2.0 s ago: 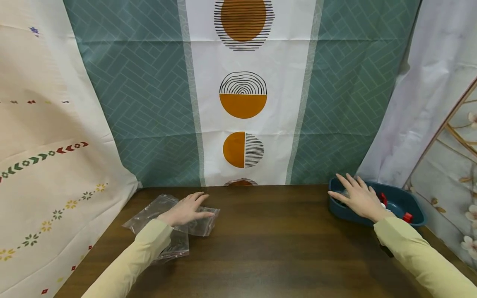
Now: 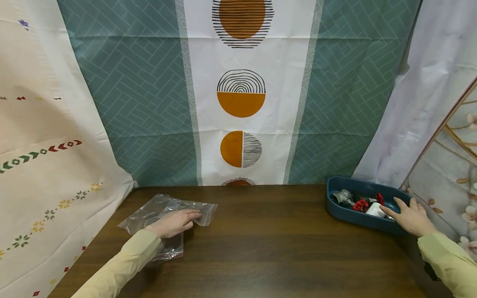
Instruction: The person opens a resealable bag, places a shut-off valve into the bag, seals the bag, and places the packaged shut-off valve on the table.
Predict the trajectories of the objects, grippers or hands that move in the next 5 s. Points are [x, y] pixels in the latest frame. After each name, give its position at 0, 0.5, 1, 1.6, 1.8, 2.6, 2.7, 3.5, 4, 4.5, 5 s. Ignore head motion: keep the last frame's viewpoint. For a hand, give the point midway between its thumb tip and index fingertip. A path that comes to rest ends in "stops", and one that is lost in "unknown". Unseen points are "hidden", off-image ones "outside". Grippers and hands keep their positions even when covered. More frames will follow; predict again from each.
clear resealable plastic bag: [195, 212] [196, 203] [204, 193] [220, 195] [224, 196] [230, 199] [230, 199] [224, 200] [223, 196] [226, 193] [235, 189]
dark blue plastic bin: [370, 205] [363, 205] [348, 204] [332, 202] [327, 201] [302, 200] [302, 200] [288, 200] [281, 200] [273, 199] [264, 199]
white shut-off valve with red handwheel: [380, 212] [371, 211] [357, 210] [342, 208] [337, 207] [313, 205] [312, 205] [301, 205] [294, 205] [285, 204] [276, 203]
left hand: [194, 219] [192, 207] [200, 195] [215, 195] [218, 197] [224, 201] [224, 201] [218, 203] [216, 198] [221, 194] [230, 189]
right hand: [389, 203] [381, 203] [364, 202] [348, 202] [343, 200] [324, 197] [323, 197] [317, 194] [309, 193] unknown

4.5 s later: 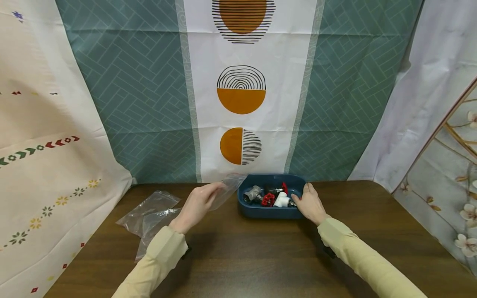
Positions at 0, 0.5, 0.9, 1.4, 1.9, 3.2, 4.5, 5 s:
clear resealable plastic bag: [226, 190] [234, 186] [237, 183] [245, 183] [246, 185] [254, 195] [259, 203] [258, 206]
dark blue plastic bin: [272, 196] [263, 196] stops
white shut-off valve with red handwheel: [285, 201] [276, 200] stops
left hand: [220, 191] [229, 186] [233, 183] [239, 180] [239, 181] [248, 185] [243, 180] [251, 182]

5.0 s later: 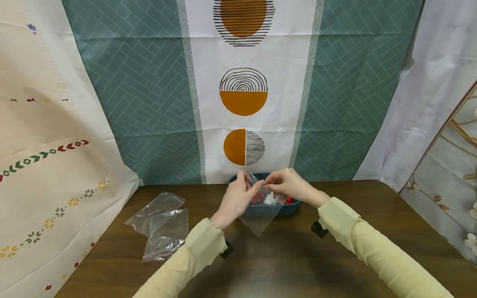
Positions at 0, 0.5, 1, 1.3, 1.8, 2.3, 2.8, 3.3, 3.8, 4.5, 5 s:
clear resealable plastic bag: [262, 206] [260, 208] [264, 208] [262, 211] [266, 208] [267, 209] [264, 212] [265, 212] [263, 214] [252, 214] [253, 214]
left hand: [253, 182] [253, 194] [254, 202] [257, 209] [261, 204] [255, 196] [263, 195] [267, 194] [263, 195] [250, 195] [246, 194]
right hand: [262, 187] [261, 189] [267, 183] [270, 183] [271, 182] [269, 182] [265, 183] [264, 181] [260, 183] [277, 187] [283, 200]

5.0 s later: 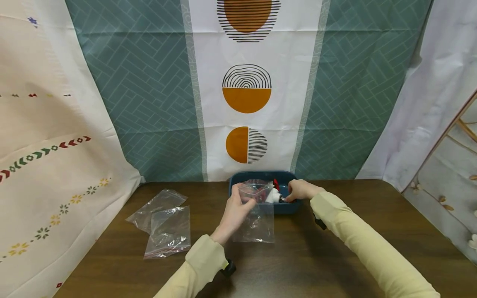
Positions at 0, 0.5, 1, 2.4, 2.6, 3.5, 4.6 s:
clear resealable plastic bag: [256, 213] [257, 209] [255, 210] [257, 215] [258, 216] [261, 221] [263, 225]
white shut-off valve with red handwheel: [278, 197] [278, 196] [278, 193] [282, 173] [281, 170] [271, 179] [273, 197]
left hand: [248, 192] [248, 192] [247, 194] [251, 198] [252, 198] [255, 198] [260, 193]
right hand: [285, 198] [285, 202] [282, 191] [284, 163] [281, 159] [273, 167] [271, 182]

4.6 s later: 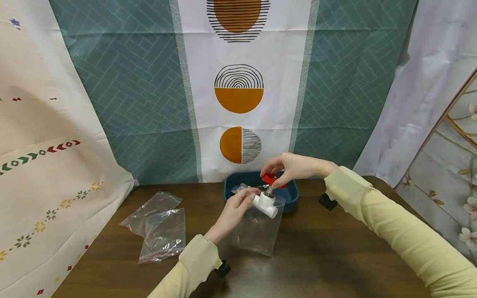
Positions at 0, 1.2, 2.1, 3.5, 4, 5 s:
white shut-off valve with red handwheel: [267, 197] [265, 205] [261, 214] [259, 215] [267, 220] [267, 221]
right hand: [265, 182] [261, 197] [263, 204] [264, 201] [267, 207] [268, 206]

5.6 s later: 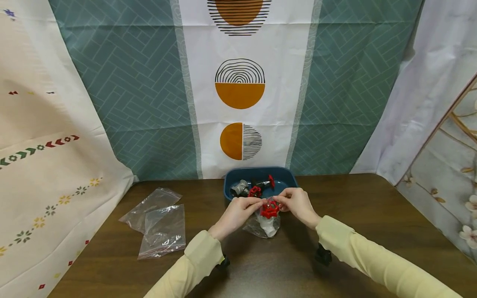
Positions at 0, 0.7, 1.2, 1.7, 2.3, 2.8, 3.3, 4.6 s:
right hand: [272, 201] [281, 204] [284, 198] [289, 216] [281, 201] [273, 211] [274, 213] [269, 206]

